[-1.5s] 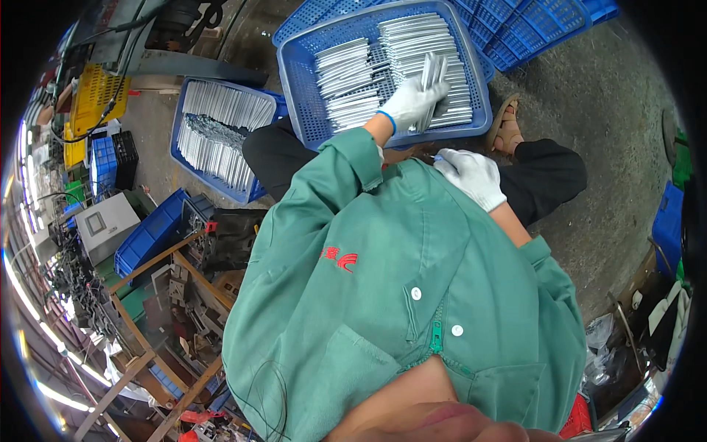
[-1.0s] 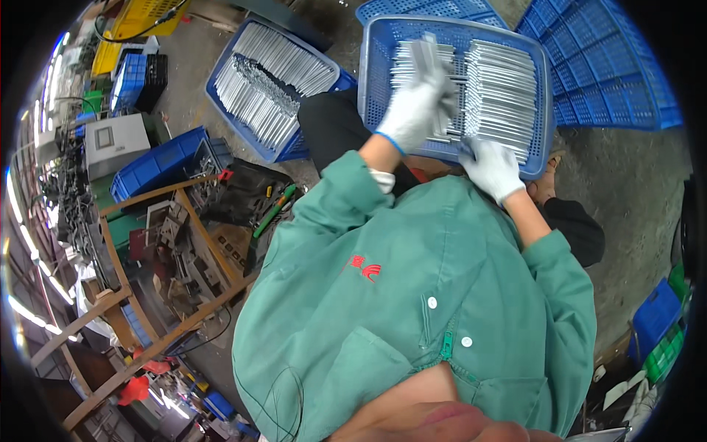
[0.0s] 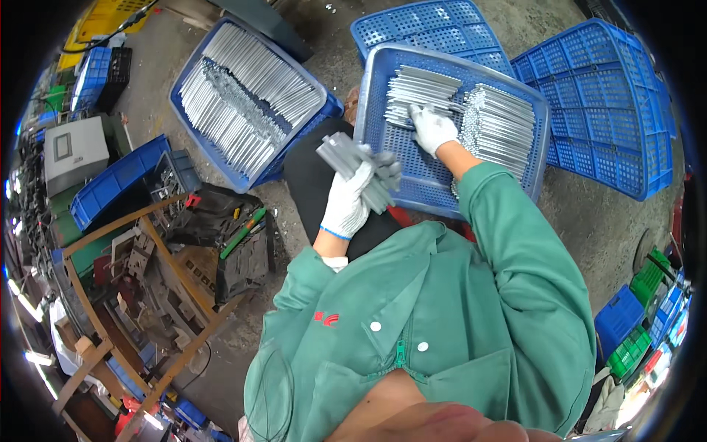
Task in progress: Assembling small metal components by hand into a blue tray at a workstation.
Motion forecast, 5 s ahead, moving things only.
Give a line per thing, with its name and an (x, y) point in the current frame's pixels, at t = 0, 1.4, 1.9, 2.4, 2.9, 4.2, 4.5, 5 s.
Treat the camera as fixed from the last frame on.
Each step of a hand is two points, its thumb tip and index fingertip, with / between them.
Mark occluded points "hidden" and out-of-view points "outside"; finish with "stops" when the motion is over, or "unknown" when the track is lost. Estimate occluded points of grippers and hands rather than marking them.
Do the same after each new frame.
bundle of silver metal tubes: (356, 171) (430, 191) (432, 209) (428, 206) (413, 159) (427, 185) (425, 195) (417, 192)
small blue-handled deburring tool: hidden (480, 228) (479, 221) (472, 219) (467, 203) (458, 214) (462, 211) (455, 217)
loose row of silver metal tubes: (422, 98) (438, 126) stops
left hand: (369, 159)/(369, 146) (423, 204)/(432, 193) (422, 206)/(442, 199) (416, 206)/(439, 198) (406, 173)/(412, 163) (417, 196)/(430, 189) (421, 201)/(432, 196) (413, 197)/(426, 191)
right hand: (418, 128)/(417, 108) (484, 236)/(485, 221) (482, 232)/(483, 221) (481, 223)/(479, 212) (472, 211)/(473, 200) (466, 224)/(465, 215) (469, 220)/(468, 214) (467, 222)/(460, 217)

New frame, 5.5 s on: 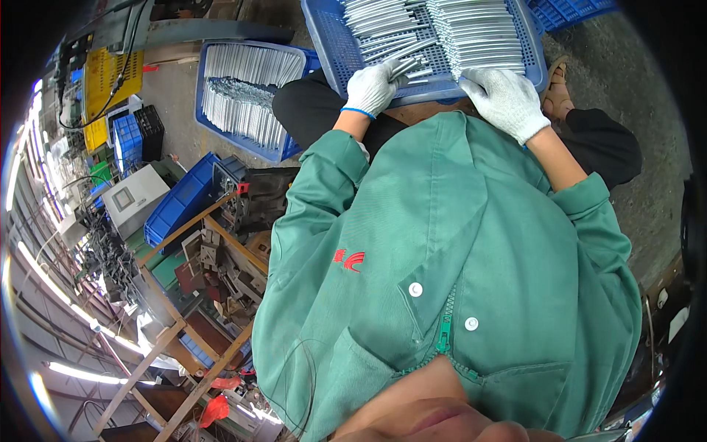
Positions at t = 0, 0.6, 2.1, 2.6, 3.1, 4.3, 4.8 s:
bundle of silver metal tubes: (402, 67) (396, 70) (396, 66) (400, 66) (403, 79) (401, 82) (402, 68)
small blue-handled deburring tool: (461, 80) (453, 81) (455, 72) (455, 73) (450, 80) (443, 77) (456, 76)
left hand: (396, 77)/(397, 68) (413, 85)/(413, 81) (400, 78)/(398, 71) (408, 77)/(405, 76) (407, 86)/(414, 82) (404, 83)/(417, 70) (401, 80)/(405, 72)
right hand: (468, 82)/(469, 76) (462, 85)/(461, 76) (461, 77)/(461, 74) (462, 77)/(463, 71) (458, 82)/(460, 73) (455, 82)/(454, 82) (464, 80)/(467, 71)

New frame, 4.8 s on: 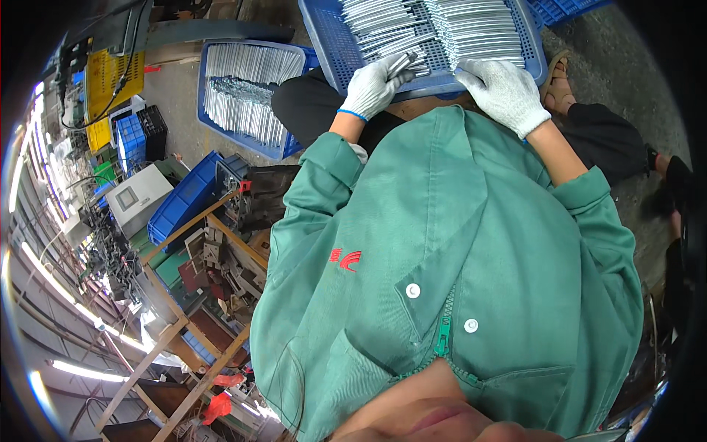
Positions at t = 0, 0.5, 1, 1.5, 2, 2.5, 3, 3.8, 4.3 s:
bundle of silver metal tubes: (401, 64) (402, 76) (405, 86) (401, 84) (397, 69) (396, 68) (401, 77) (399, 76) (389, 68)
small blue-handled deburring tool: (454, 71) (449, 76) (449, 75) (442, 78) (452, 71) (447, 73) (441, 76) (436, 72) (449, 70)
left hand: (400, 76)/(404, 68) (406, 86)/(412, 78) (400, 84)/(419, 66) (402, 82)/(415, 67) (392, 71)/(397, 66) (399, 77)/(405, 69) (403, 80)/(407, 67) (404, 78)/(402, 65) (405, 76)/(396, 68)
right hand: (462, 75)/(465, 66) (456, 77)/(459, 67) (459, 80)/(459, 77) (454, 79)/(455, 78) (457, 77)/(464, 70) (453, 76)/(455, 68) (454, 79)/(457, 76) (446, 79)/(449, 72) (456, 75)/(459, 69)

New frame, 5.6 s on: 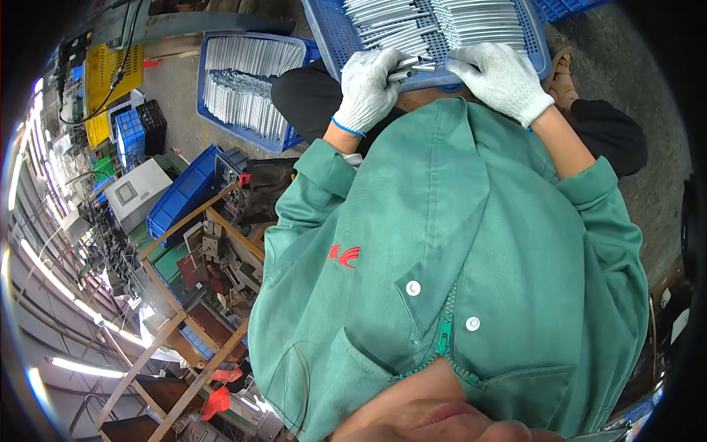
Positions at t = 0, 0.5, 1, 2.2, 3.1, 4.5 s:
left hand: (399, 73)/(407, 59) (398, 70)/(399, 61) (408, 72)/(413, 63) (413, 75)/(420, 64) (410, 68)/(413, 58) (415, 73)/(414, 64)
right hand: (452, 64)/(457, 54) (458, 67)/(464, 58) (456, 68)/(457, 62) (451, 67)/(456, 58) (445, 67)/(449, 60) (451, 78)/(454, 73)

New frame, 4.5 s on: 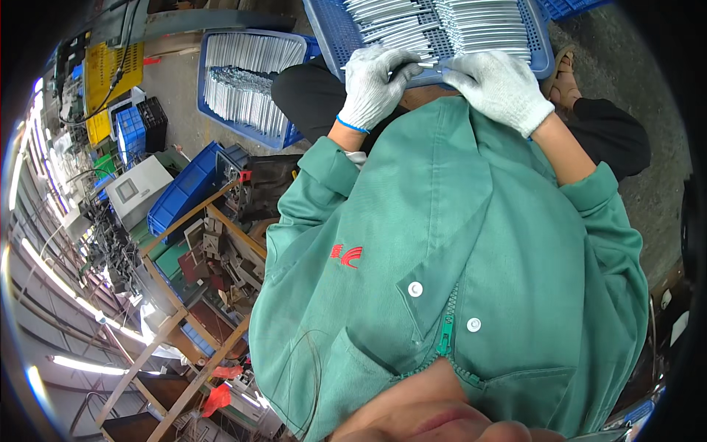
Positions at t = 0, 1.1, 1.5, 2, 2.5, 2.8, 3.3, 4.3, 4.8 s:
bundle of silver metal tubes: hidden hidden (499, 57) (501, 63) (445, 10) (373, 48) (398, 68) (388, 60) (403, 78)
small blue-handled deburring tool: (442, 69) (478, 68) (529, 80) (535, 73) (498, 85) (489, 101) (515, 101) (455, 57) (451, 78)
left hand: (417, 71)/(416, 61) (409, 60)/(406, 50) (490, 60)/(484, 36) (516, 81)/(493, 59) (469, 19)/(457, 17) (356, 23)/(366, 19) (382, 48)/(389, 38) (401, 78)/(398, 65) (396, 95)/(397, 74)
right hand: (453, 76)/(457, 71) (481, 71)/(483, 66) (529, 88)/(527, 78) (534, 82)/(531, 73) (502, 92)/(500, 80) (474, 69)/(461, 69) (503, 71)/(493, 75) (460, 64)/(457, 49) (458, 81)/(461, 72)

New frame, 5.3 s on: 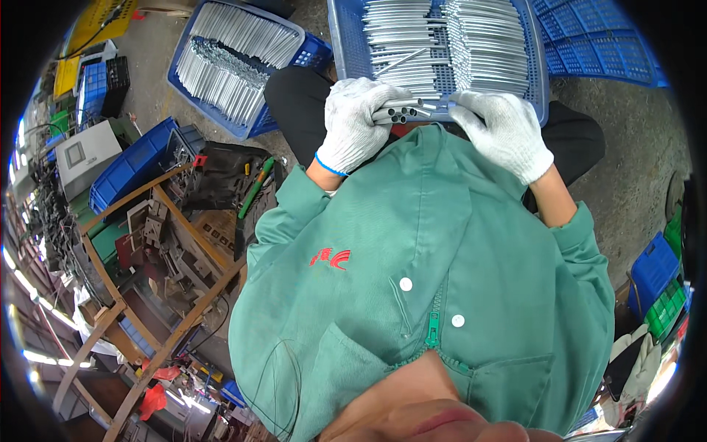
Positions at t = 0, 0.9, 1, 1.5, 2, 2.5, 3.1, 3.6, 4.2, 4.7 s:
bundle of silver metal tubes: (398, 112) (408, 91) (411, 87) (411, 80) (411, 87) (408, 97) (409, 88) (410, 77) (410, 94) (412, 100)
small blue-handled deburring tool: (451, 106) (457, 96) (462, 95) (463, 99) (460, 102) (452, 108) (458, 96) (460, 96) (455, 97) (449, 103)
left hand: (390, 113)/(407, 97) (402, 96)/(415, 82) (404, 92)/(413, 78) (412, 95)/(411, 83) (418, 101)/(422, 90) (409, 100)/(413, 87) (409, 96)/(410, 83) (415, 96)/(410, 80) (416, 99)/(421, 86) (407, 100)/(424, 90)
right hand: (458, 110)/(460, 106) (459, 102)/(462, 96) (466, 101)/(470, 93) (468, 106)/(471, 97) (468, 106)/(470, 101) (460, 114)/(462, 113) (462, 102)/(463, 99) (463, 103)/(469, 95) (462, 101)/(463, 93) (461, 109)/(461, 106)

